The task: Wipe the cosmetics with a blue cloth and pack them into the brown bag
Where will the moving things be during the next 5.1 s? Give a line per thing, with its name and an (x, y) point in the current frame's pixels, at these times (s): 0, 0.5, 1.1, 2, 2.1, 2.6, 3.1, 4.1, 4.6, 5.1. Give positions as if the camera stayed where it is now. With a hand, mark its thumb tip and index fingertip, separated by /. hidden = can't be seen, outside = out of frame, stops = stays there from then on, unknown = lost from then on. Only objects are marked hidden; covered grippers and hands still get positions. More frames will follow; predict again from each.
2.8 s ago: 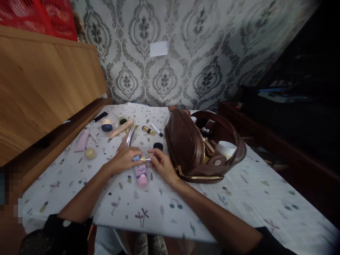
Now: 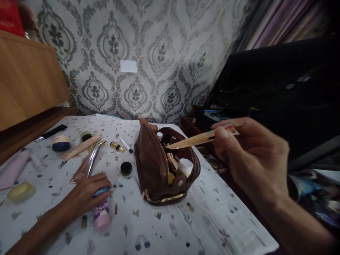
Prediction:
slim beige tube: (199, 140) (184, 143) (182, 145) (179, 145) stops
right hand: (209, 130)/(209, 134) (182, 134)/(191, 138) (178, 136)/(186, 138) (177, 134)/(176, 133) (174, 135)/(173, 133) (173, 134)/(172, 134) (177, 138)/(169, 137) (179, 134)/(174, 133) (177, 132)/(173, 132) (175, 134)/(169, 134)

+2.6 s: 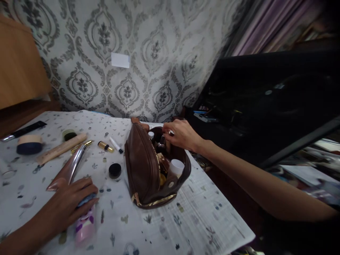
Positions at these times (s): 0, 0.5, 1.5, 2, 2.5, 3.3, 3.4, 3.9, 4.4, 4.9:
blue cloth: (87, 200) (87, 199) (87, 199) (87, 198) (88, 198) (88, 199) (89, 198) (87, 197) (85, 193) (49, 164)
right hand: (166, 134)/(164, 134) (169, 137)/(161, 137) (171, 133)/(167, 132) (169, 131)/(165, 132) (167, 134)/(162, 133) (167, 134)/(165, 130) (168, 133)/(165, 130) (174, 138)/(170, 135) (98, 206)/(81, 209) (82, 189)/(79, 186)

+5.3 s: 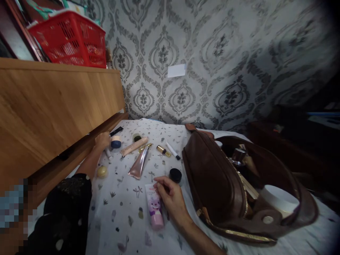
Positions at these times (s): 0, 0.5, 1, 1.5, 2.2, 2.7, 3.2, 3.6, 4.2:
blue cloth: hidden hidden hidden hidden (136, 163) (143, 173) (131, 166) (144, 178) (141, 178)
black tube with silver cap: (116, 131) (115, 131) (121, 131) (126, 145) (142, 187) (144, 186) (141, 181) (148, 184) (148, 183)
left hand: (110, 137)/(110, 137) (111, 138)/(110, 139) (118, 134)/(117, 132) (130, 141)/(130, 141) (146, 163)/(146, 166) (147, 170)/(147, 172) (136, 163)/(137, 166) (148, 175)/(147, 180) (147, 175)/(146, 178)
right hand: (155, 183)/(153, 182) (155, 183)/(153, 183) (155, 185)/(152, 183) (156, 186)/(152, 183) (155, 181)/(151, 178) (148, 192)/(149, 193) (154, 186)/(153, 185) (153, 188)/(154, 186) (154, 185)/(158, 183)

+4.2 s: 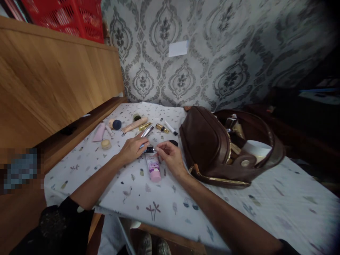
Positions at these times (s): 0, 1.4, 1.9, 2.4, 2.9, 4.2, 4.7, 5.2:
black tube with silver cap: (149, 149) (154, 149) (152, 149) (152, 148) (153, 150) (153, 150) (154, 149) (157, 151)
left hand: (148, 143)/(147, 147) (152, 155)/(149, 149) (150, 155)/(146, 154) (151, 155)/(146, 153) (152, 156)/(147, 153) (150, 154)/(145, 154) (152, 152)/(146, 154) unknown
right hand: (155, 147)/(158, 148) (162, 140)/(165, 151) (161, 143)/(158, 146) (162, 142)/(161, 139) (163, 140)/(166, 150) (161, 142)/(163, 148) (163, 140)/(165, 148) (168, 140)/(167, 144)

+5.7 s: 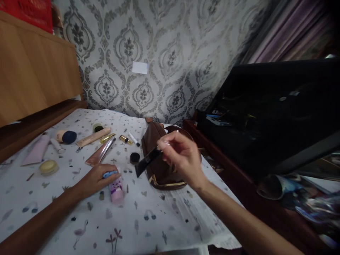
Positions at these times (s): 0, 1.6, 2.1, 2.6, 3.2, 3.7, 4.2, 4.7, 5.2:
blue cloth: hidden hidden (111, 178) (111, 178) (110, 176) (107, 172) (104, 165) (119, 146) hidden
black tube with silver cap: (148, 161) (181, 136) (181, 139) (183, 141) (183, 141) (183, 141) (183, 141) (183, 141) hidden
right hand: (158, 143)/(163, 147) (181, 130)/(178, 129) (178, 132)/(175, 132) (180, 133)/(175, 129) (179, 136)/(172, 135) (119, 167)/(113, 168) (122, 164)/(117, 164) stops

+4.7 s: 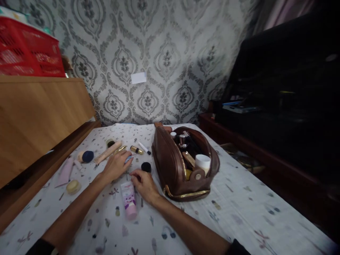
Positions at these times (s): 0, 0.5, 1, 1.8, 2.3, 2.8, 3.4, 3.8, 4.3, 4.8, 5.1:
blue cloth: (129, 159) hidden hidden hidden hidden (128, 176) (124, 177) (119, 170) (129, 173) (121, 169) (122, 170)
small white tube with black cap: (144, 148) (140, 151) (134, 155) (130, 168) (128, 177) (130, 176) (129, 176) (125, 178) (125, 180) (124, 181) (124, 184)
left hand: (132, 158)/(132, 158) (148, 151)/(150, 151) (135, 159)/(134, 157) (130, 171)/(130, 176) (123, 171)/(121, 179) (131, 178)/(129, 178) (130, 179)/(126, 178) (121, 169)/(123, 168) (130, 173)/(134, 170) (124, 170)/(124, 171) (124, 170)/(125, 171)
right hand: (134, 178)/(128, 178) (133, 179)/(128, 177) (135, 174)/(129, 174) (128, 180)/(130, 179) (131, 174)/(134, 173) (129, 174)/(135, 180) (130, 175)/(133, 173) (129, 177)/(132, 173) (126, 183)/(129, 183) (126, 183)/(129, 176) (126, 184)/(129, 179)

